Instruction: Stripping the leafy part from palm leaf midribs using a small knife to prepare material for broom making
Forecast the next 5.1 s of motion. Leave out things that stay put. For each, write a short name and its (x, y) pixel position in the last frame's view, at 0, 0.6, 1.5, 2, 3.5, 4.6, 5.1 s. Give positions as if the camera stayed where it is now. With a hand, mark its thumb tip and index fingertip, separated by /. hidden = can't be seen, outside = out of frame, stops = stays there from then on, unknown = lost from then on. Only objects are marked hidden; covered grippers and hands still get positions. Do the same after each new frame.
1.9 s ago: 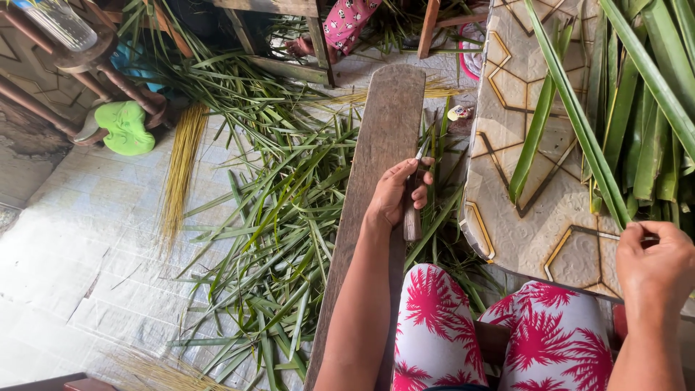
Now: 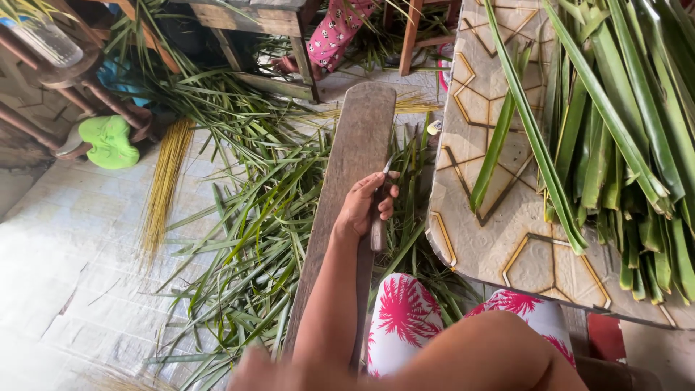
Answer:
small knife with wooden handle: (379, 212) (384, 213) (389, 209) (390, 209) (388, 220) (397, 215) (405, 216)
palm leaflet with thin midrib: (530, 128) (530, 128) (540, 133) (541, 134) (520, 119) (322, 96) (333, 97)
left hand: (385, 175)/(398, 174) (389, 176)/(402, 176) (391, 176)/(404, 173) (392, 175)/(404, 173) (399, 180)/(415, 175) (404, 179)/(410, 167) (414, 183)/(413, 170)

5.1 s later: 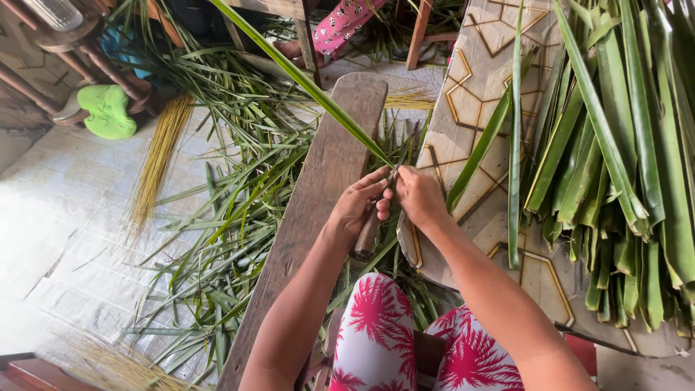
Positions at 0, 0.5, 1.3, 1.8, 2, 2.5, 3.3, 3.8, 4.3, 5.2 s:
small knife with wooden handle: (375, 215) (371, 216) (353, 206) (329, 195) (320, 192) (301, 189) (296, 188) (296, 187) (342, 203) (334, 119)
palm leaflet with thin midrib: (309, 87) (308, 90) (291, 115) (308, 138) (311, 149) (338, 186) (426, 223) (480, 257) (542, 167) (415, 135)
left hand: (386, 182)/(388, 169) (380, 178)/(382, 171) (359, 168)/(362, 164) (329, 160)/(331, 156) (318, 156)/(320, 152) (299, 156)/(296, 152) (293, 155)/(292, 149) (290, 154)/(291, 149) (362, 166)/(345, 139) (318, 87)/(301, 69)
right hand: (399, 178)/(399, 179) (392, 186)/(391, 188) (386, 193)/(385, 187) (409, 225)/(405, 213) (415, 240)/(413, 228) (466, 286)/(456, 265) (643, 366)/(623, 343) unknown

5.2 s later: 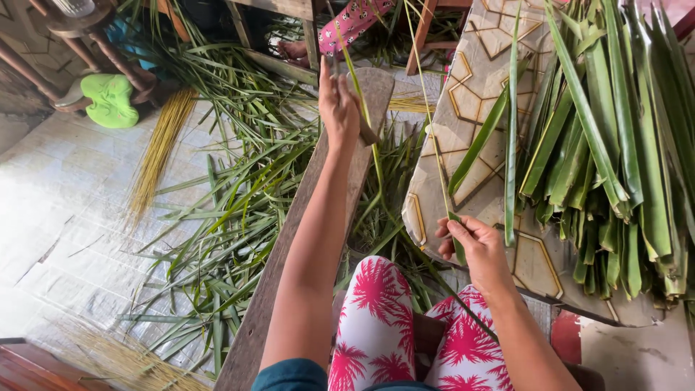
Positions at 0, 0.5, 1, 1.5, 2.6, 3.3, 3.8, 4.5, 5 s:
small knife with wooden handle: (352, 109) (370, 182) (373, 186) (376, 184) (387, 197) (373, 187) (363, 186) (379, 190) (385, 197)
palm leaflet with thin midrib: (430, 125) (396, 99) (387, 82) (350, 134) (361, 99) (355, 111) (355, 136) (355, 103) (361, 99)
left hand: (339, 78)/(324, 60) (385, 162)/(384, 164) (391, 169)/(387, 166) (389, 159)/(389, 155) (401, 170)/(404, 158) (379, 157)/(382, 148) (371, 155)/(376, 151) (391, 163)/(395, 151) (398, 170)/(403, 161)
right hand: (450, 224)/(441, 226) (425, 193)/(416, 192) (414, 149)/(408, 144) (402, 176)/(396, 179) (410, 164)/(406, 165) (412, 176)/(402, 172) (409, 182)/(408, 187) (412, 170)/(416, 170) (408, 168)/(413, 169)

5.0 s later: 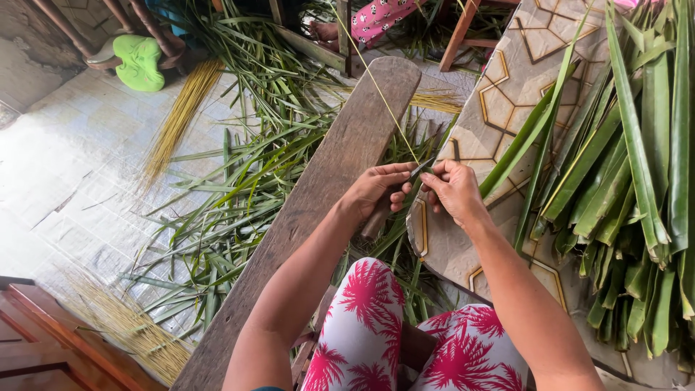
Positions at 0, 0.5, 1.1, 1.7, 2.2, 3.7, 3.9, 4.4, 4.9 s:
small knife with wooden handle: (391, 201) (380, 192) (340, 174) (385, 195) (379, 195) (359, 182) (336, 173) (288, 164) (261, 166)
palm leaflet with thin midrib: (380, 92) (376, 106) (348, 113) (413, 154) (415, 193) (421, 203) (409, 197) (408, 191) (484, 199)
left hand: (409, 174)/(416, 165) (397, 165)/(403, 156) (352, 139)/(356, 129) (404, 171)/(412, 164) (397, 167)/(404, 160) (378, 149)/(383, 140) (353, 136)/(357, 128) (289, 128)/(292, 119) (254, 138)/(255, 132)
right hand: (421, 173)/(426, 176) (415, 180)/(421, 184) (400, 208)/(405, 206) (410, 184)/(413, 191) (407, 184)/(408, 187) (407, 189)/(410, 188) (402, 199)/(406, 196) (418, 208)/(422, 205) (462, 178)/(462, 175)

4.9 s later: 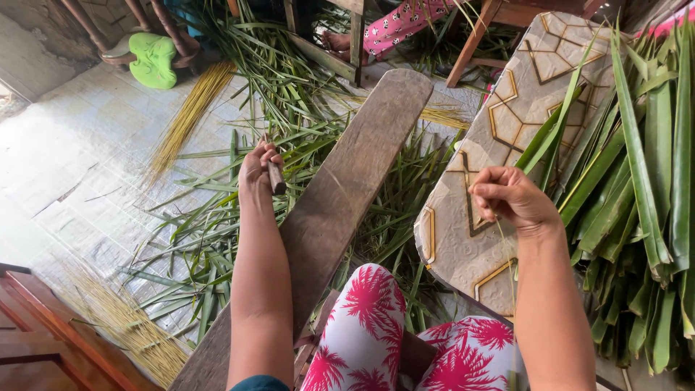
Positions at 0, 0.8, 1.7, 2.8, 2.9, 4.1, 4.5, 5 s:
small knife with wooden handle: (273, 168) (395, 206) (396, 207) (394, 204) (394, 204) (374, 190) (357, 184) (314, 167)
palm leaflet with thin midrib: (494, 212) (441, 196) (441, 199) (435, 198) (435, 198) (425, 196) (419, 198) (410, 208)
left hand: (269, 141)/(269, 135) (420, 180)/(430, 171) (421, 184)/(430, 175) (420, 180)/(426, 175) (418, 177)/(424, 173) (396, 160)/(400, 156) (377, 150)/(381, 144) (321, 130)/(325, 123)
right hand: (473, 190)/(473, 188) (433, 186)/(438, 186) (436, 181)/(436, 183) (427, 183)/(427, 186) (427, 184)/(427, 187) (422, 191)/(422, 195) (417, 196)/(418, 200) (413, 214)/(417, 216)

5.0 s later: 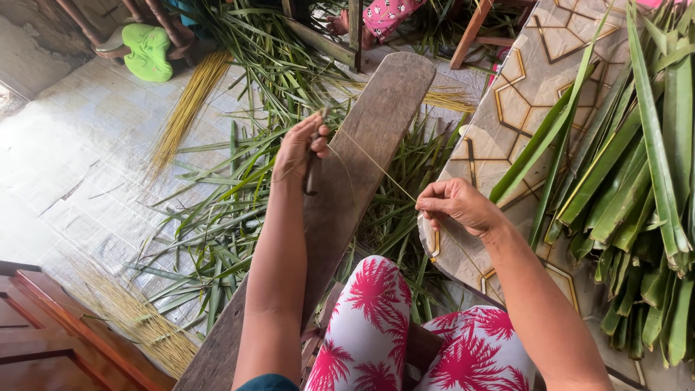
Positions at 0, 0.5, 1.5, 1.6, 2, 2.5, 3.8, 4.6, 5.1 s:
small knife with wooden handle: (313, 159) (276, 152) (350, 171) (349, 171) (345, 171) (337, 165) (261, 152) (368, 187) (341, 167)
palm leaflet with thin midrib: (413, 199) (405, 199) (424, 188) (423, 188) (424, 189) (422, 191) (415, 202) (427, 182) (420, 191)
left hand: (318, 120)/(323, 112) (263, 120)/(267, 107) (368, 136)/(376, 124) (367, 135)/(376, 125) (363, 133)/(372, 122) (349, 125)/(356, 115) (245, 117)/(245, 102) (393, 153)/(403, 143) (356, 127)/(362, 117)
right hand: (416, 205)/(420, 207) (419, 214)/(424, 216) (427, 191)/(429, 195) (427, 191)/(429, 195) (426, 192)/(427, 195) (424, 195)/(426, 199) (424, 209)/(426, 213) (430, 186)/(428, 192) (425, 197)/(424, 203)

